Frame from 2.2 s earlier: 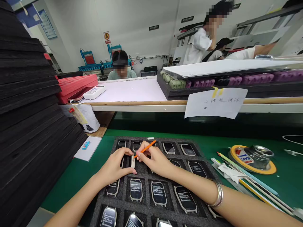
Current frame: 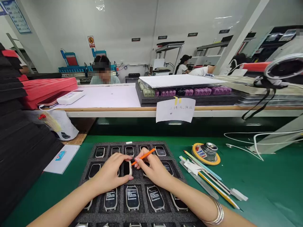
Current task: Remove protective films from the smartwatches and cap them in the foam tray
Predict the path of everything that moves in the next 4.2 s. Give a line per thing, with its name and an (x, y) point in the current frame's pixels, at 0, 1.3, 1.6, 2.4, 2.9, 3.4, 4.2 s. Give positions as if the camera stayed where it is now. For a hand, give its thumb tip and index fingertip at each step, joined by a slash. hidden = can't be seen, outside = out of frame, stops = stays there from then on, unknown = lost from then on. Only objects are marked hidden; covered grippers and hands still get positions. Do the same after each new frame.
orange stick tool: (144, 156) (164, 154) (161, 154) (190, 152) (186, 151) (182, 153) (200, 172)
smartwatch: (179, 201) (179, 201) (179, 201) (179, 201) (179, 201) (179, 201) (173, 191)
left hand: (131, 175)/(133, 160) (148, 175)/(148, 164) (147, 174)/(147, 160) (167, 180)/(169, 169) (169, 173)/(169, 167) (168, 173)/(168, 154) (177, 203)/(178, 194)
right hand: (135, 157)/(138, 161) (156, 153)/(157, 159) (154, 154)/(153, 160) (182, 147)/(176, 150) (180, 148)/(175, 154) (171, 151)/(171, 158) (191, 169)/(186, 176)

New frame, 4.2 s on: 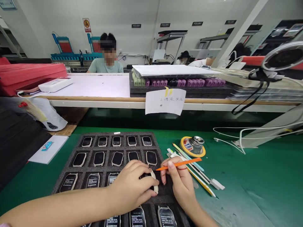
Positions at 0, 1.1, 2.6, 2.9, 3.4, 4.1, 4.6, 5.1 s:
orange stick tool: (179, 164) (173, 162) (134, 165) (129, 168) (129, 169) (105, 166) stops
smartwatch: (93, 182) (93, 182) hidden hidden (80, 184) (66, 188) (63, 185) (101, 146)
smartwatch: (69, 183) (69, 183) (69, 183) (69, 183) hidden hidden hidden (47, 188)
left hand: (155, 192)/(157, 184) (136, 198)/(139, 187) (109, 191)/(114, 184) (110, 192)/(113, 181) (104, 187)/(100, 179) (87, 195)/(91, 187) (88, 196)/(88, 176) (72, 187)/(73, 185)
right hand: (171, 161)/(166, 167) (158, 162)/(156, 167) (119, 166)/(125, 168) (114, 168)/(121, 173) (114, 169)/(119, 177) (88, 168)/(97, 171) (93, 173)/(96, 178) (93, 173)/(96, 176)

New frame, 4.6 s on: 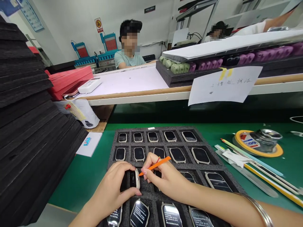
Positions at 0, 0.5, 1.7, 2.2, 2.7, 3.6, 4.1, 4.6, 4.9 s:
orange stick tool: (155, 166) (153, 164) (131, 167) (259, 171) (261, 164) (266, 153) (237, 149) (237, 147) (202, 142)
black foam tray: (160, 173) (160, 173) (160, 173) (161, 167) (159, 148) (157, 145) stops
smartwatch: (135, 180) (138, 140) stops
smartwatch: hidden (115, 177) (116, 175) (122, 139) stops
smartwatch: outside outside outside outside outside (210, 162) (204, 161) stops
smartwatch: (200, 218) (200, 218) (200, 218) (200, 218) (200, 218) hidden hidden (181, 161) (180, 159)
left hand: (138, 189)/(135, 170) (122, 179)/(121, 177) (118, 179)/(115, 173) unknown
right hand: (143, 168)/(146, 174) (142, 168)/(146, 171) (122, 172)/(125, 175) (231, 166)/(212, 152) (221, 149)/(207, 146) (236, 135)/(216, 138) (227, 142)/(218, 154) (223, 141)/(217, 152) (193, 140)/(188, 147)

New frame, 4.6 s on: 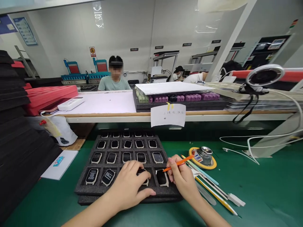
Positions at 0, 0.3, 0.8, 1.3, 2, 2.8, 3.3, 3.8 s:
orange stick tool: (179, 163) (157, 159) (156, 163) (151, 161) (138, 163) (129, 160) (118, 162) (121, 158)
smartwatch: (144, 178) (143, 175) (140, 174) stops
smartwatch: hidden hidden hidden (121, 175) (118, 169) (117, 174) stops
smartwatch: (108, 177) (108, 177) (108, 177) hidden hidden (101, 173) (97, 174) (103, 174)
left hand: (154, 192)/(149, 179) (144, 184)/(146, 179) (144, 184)/(139, 170) (127, 185)/(130, 178) (125, 185)/(125, 173) (106, 181)/(109, 175) (108, 184)/(105, 169) (96, 183)/(96, 178)
right hand: (170, 158)/(169, 168) (149, 158)/(149, 164) (146, 161)/(148, 169) (140, 159)/(139, 164) (128, 163)/(130, 170) (119, 158)/(119, 162) (110, 163)/(110, 168) (111, 159)/(112, 164)

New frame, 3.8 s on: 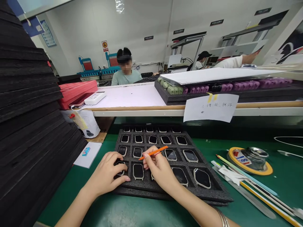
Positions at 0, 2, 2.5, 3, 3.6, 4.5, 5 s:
orange stick tool: (153, 153) hidden hidden hidden (223, 174) (223, 164) (223, 164)
black foam tray: (156, 160) hidden (153, 157) (152, 151) (152, 150) stops
smartwatch: (179, 176) (179, 176) (179, 176) (179, 176) (179, 176) (180, 163) (184, 161)
smartwatch: (172, 172) (172, 172) (172, 172) (172, 172) (172, 172) (172, 172) (174, 162)
smartwatch: (138, 172) (138, 172) (138, 172) (138, 172) (138, 172) (144, 160) (157, 156)
smartwatch: (120, 168) (136, 164) stops

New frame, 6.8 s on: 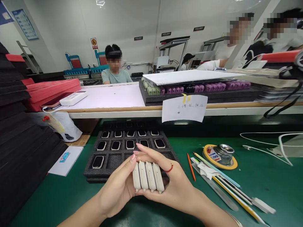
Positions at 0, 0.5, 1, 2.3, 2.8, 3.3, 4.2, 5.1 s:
smartwatch: (158, 177) (158, 178) (167, 179) (164, 187) (165, 182) (164, 182) (160, 186) (161, 185)
smartwatch: (151, 176) (149, 177) (158, 177) (156, 184) (154, 178) (154, 178) (151, 183) (153, 184)
smartwatch: (143, 175) (142, 176) (150, 175) (148, 185) (147, 177) (147, 175) (143, 186) (146, 187)
smartwatch: (136, 176) (135, 175) (142, 174) (141, 190) (139, 178) (140, 174) (135, 187) (139, 191)
left hand: (136, 154)/(149, 158) (163, 195)/(152, 159) (140, 169)/(146, 175) (164, 198)/(165, 170) (167, 201)/(163, 173) (156, 180)/(156, 166) (164, 202)/(158, 173) (165, 206)/(163, 168)
right hand: (137, 190)/(138, 144) (137, 192)/(144, 139) (141, 188)/(156, 136) (139, 202)/(139, 141) (140, 198)/(149, 138) (141, 188)/(148, 137) (174, 193)/(161, 133) (142, 216)/(140, 142)

